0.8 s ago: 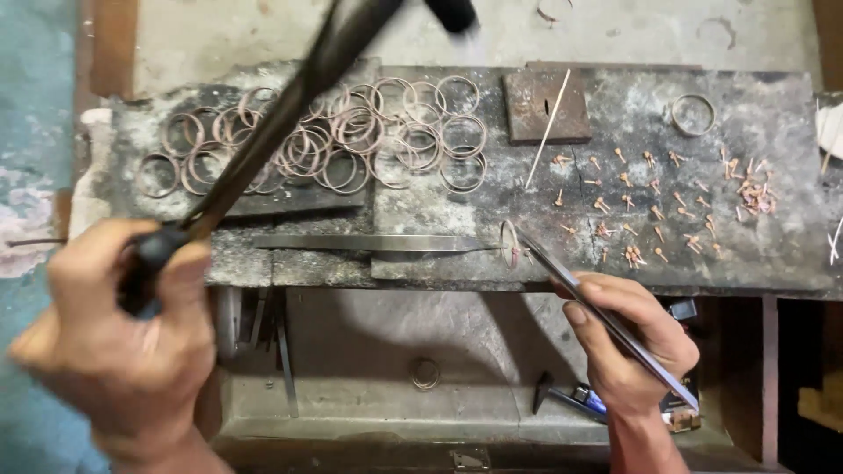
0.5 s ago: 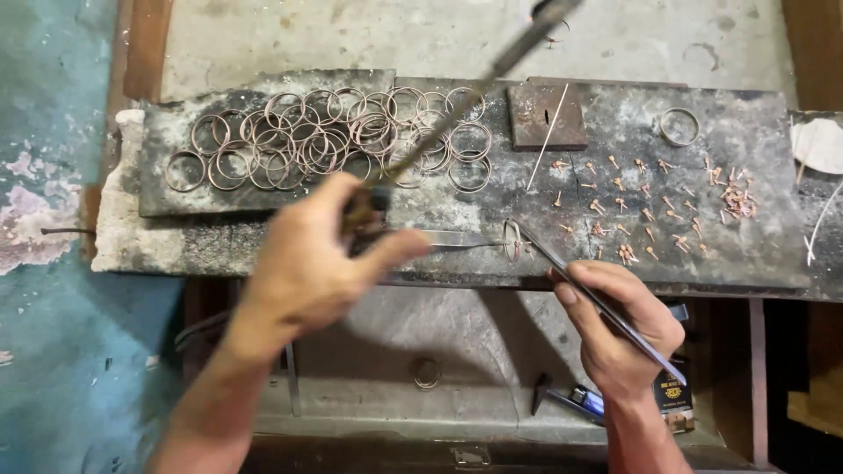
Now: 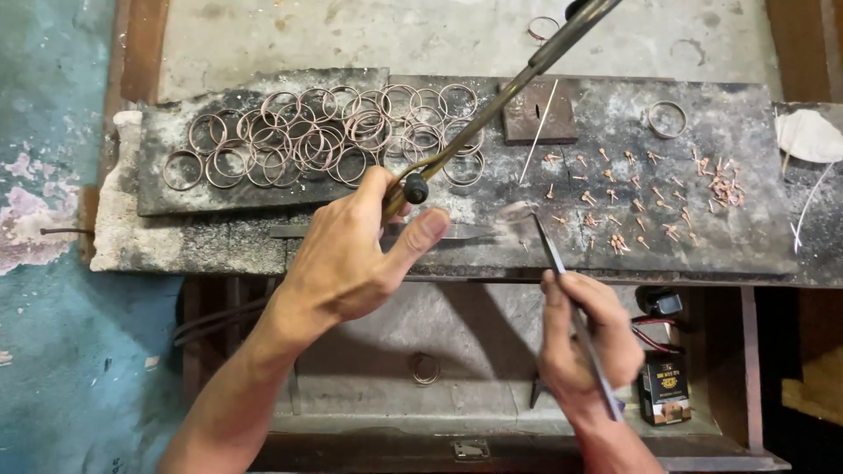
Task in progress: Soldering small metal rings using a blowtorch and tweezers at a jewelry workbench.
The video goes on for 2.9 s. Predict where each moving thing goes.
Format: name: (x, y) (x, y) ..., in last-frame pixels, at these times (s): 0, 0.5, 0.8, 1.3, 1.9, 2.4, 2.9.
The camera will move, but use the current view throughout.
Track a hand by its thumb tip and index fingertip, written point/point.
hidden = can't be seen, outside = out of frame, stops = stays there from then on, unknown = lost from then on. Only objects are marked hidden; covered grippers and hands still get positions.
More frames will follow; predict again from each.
brass blowtorch: (485, 116) (481, 119) (481, 120) (480, 122) (482, 122) (471, 116) (343, 131)
long steel tweezers: (576, 316) (565, 362) (610, 299) (612, 286) (615, 282) (655, 294) (639, 215)
left hand: (440, 223)/(401, 227) (440, 222)/(404, 225) (435, 225)/(401, 225) (431, 226)/(401, 229) (434, 230)/(399, 228) (415, 229)/(396, 226) (291, 273)/(229, 245)
right hand: (554, 287)/(571, 282) (545, 335)/(557, 326) (594, 285)/(581, 276) (585, 269)/(575, 261) (578, 266)/(572, 259) (612, 266)/(605, 252) (590, 192)/(594, 187)

